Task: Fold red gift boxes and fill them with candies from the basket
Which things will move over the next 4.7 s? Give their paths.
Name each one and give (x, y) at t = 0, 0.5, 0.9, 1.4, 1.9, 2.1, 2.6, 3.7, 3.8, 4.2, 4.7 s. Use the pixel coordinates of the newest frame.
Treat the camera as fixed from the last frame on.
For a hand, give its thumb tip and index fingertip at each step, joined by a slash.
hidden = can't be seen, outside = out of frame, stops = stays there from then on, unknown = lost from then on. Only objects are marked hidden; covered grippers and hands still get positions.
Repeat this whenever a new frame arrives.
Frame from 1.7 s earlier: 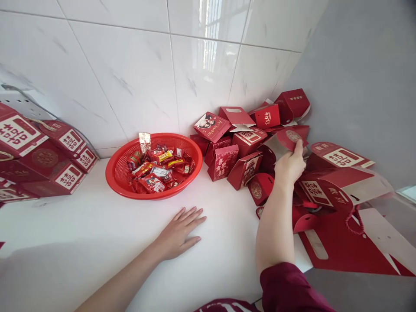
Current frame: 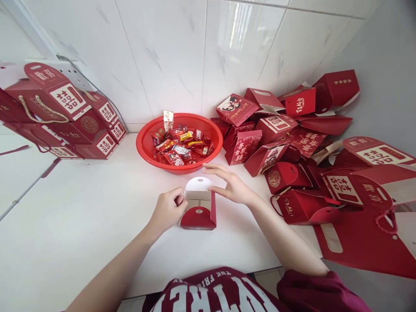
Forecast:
red gift box with round gold emblem: (198, 208) (191, 203) (193, 205) (195, 214) (193, 202) (192, 194) (188, 193) (186, 187) stops
left hand: (183, 201)/(175, 205) (177, 200)/(183, 189) (178, 198)/(186, 187) (181, 188)/(184, 194) (192, 235)/(181, 180) (191, 211)/(180, 172) (188, 214)/(182, 178) (185, 212)/(183, 176) stops
right hand: (211, 187)/(203, 176) (210, 200)/(204, 201) (205, 199)/(217, 207) (200, 240)/(191, 193) (195, 225)/(200, 178) (193, 211)/(198, 174) (198, 217)/(197, 175) (170, 144)/(169, 143) (166, 148)/(165, 148) (169, 146)/(168, 144) (169, 155)/(161, 149)

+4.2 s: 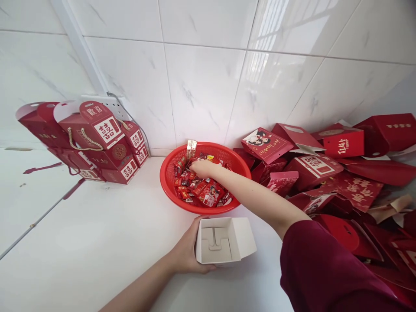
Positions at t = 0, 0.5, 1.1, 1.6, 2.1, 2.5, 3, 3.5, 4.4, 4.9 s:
red patterned wrapped candy: hidden hidden hidden (201, 181) (221, 245) (222, 241) stops
small bright red candy: hidden hidden hidden hidden hidden hidden hidden (201, 175) (212, 228) (212, 228)
dark red wrapped candy: hidden hidden hidden hidden hidden hidden hidden hidden (230, 194) (216, 246)
left hand: (215, 271)/(212, 218) (215, 271)/(213, 220) (216, 271)/(212, 219) (217, 270)/(213, 219) (217, 267)/(215, 221) (218, 268)/(214, 215) (217, 274)/(214, 219) (218, 268)/(212, 217) (220, 263)/(216, 215) (221, 267)/(216, 215)
right hand: (193, 175)/(192, 172) (192, 184)/(184, 177) (194, 188)/(185, 175) (203, 190)/(195, 174) (225, 248)/(216, 243) (198, 188)/(192, 191) (183, 193)/(182, 189) (201, 187)/(197, 177) (240, 210)/(235, 198) (247, 220)/(236, 218)

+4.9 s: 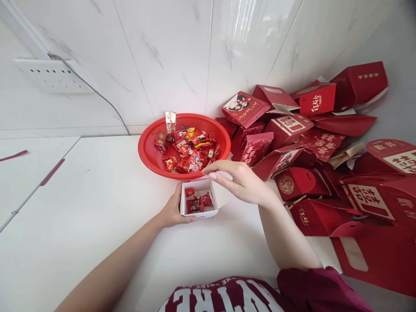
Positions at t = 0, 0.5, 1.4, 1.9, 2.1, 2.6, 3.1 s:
red gift box with round gold emblem: (199, 199) (201, 210) (201, 216) (189, 217) (129, 204) (87, 147) hidden
left hand: (198, 220)/(193, 181) (175, 206)/(181, 194) (185, 211)/(196, 199) (197, 239)/(200, 210) (136, 207)/(128, 185) (102, 139)/(96, 132) unknown
right hand: (210, 175)/(203, 176) (233, 207)/(225, 188) (218, 212)/(211, 201) (213, 215)/(208, 200) (219, 208)/(215, 196) (218, 204)/(215, 196) (217, 201)/(214, 196)

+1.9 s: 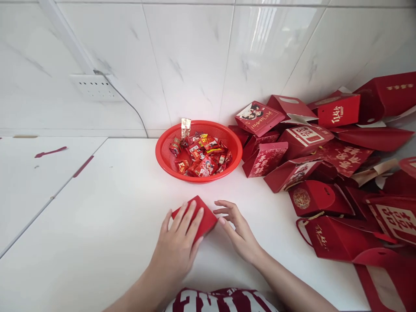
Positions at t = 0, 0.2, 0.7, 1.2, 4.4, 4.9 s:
red gift box with round gold emblem: (197, 218) (145, 199) (114, 147) hidden (114, 138) (114, 138)
red double-happiness gift box with gold cord: (306, 140) (306, 140) (306, 140) (306, 140) (375, 91) (226, 192)
left hand: (203, 240)/(208, 212) (150, 203)/(145, 182) (126, 139)/(121, 132) unknown
right hand: (220, 218)/(217, 204) (227, 212)/(224, 200) (227, 209)/(224, 200) (226, 205)/(223, 200) (352, 107)/outside (226, 227)/(227, 188)

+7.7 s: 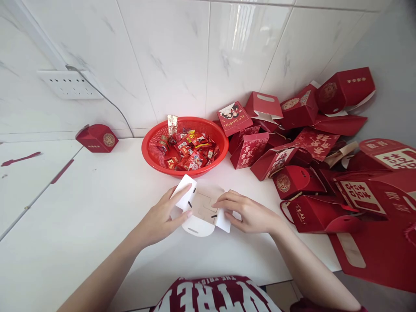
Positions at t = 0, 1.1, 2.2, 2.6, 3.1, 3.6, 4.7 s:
red double-happiness gift box with gold cord: (202, 209) (205, 208) (209, 206) (194, 192) stops
left hand: (190, 210)/(190, 184) (198, 221)/(195, 187) (210, 228)/(195, 180) (195, 209)/(188, 179) (191, 211)/(185, 177) stops
right hand: (229, 214)/(212, 209) (216, 230)/(209, 190) (222, 177)/(209, 194) (230, 144)/(223, 151) (202, 125)/(196, 127) (187, 128)/(189, 127) (161, 141)/(154, 141)

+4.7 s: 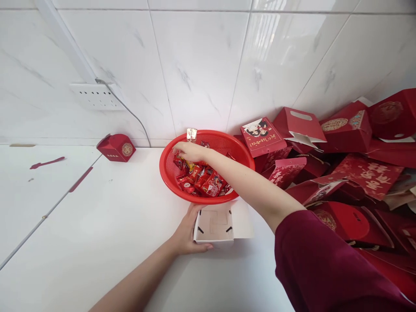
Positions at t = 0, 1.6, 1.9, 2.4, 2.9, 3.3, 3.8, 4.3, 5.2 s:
large red candy packet with gold print: hidden hidden (215, 162) (211, 160) (228, 192) (223, 227) (218, 233) (214, 225) (214, 225)
right hand: (181, 155)/(174, 155) (211, 155)/(211, 154) (208, 162)/(212, 159) (213, 157)/(210, 151) (232, 186)/(223, 172) (223, 216)/(210, 218) (222, 226)/(210, 221) (228, 164)/(227, 167) (229, 178)/(221, 167)

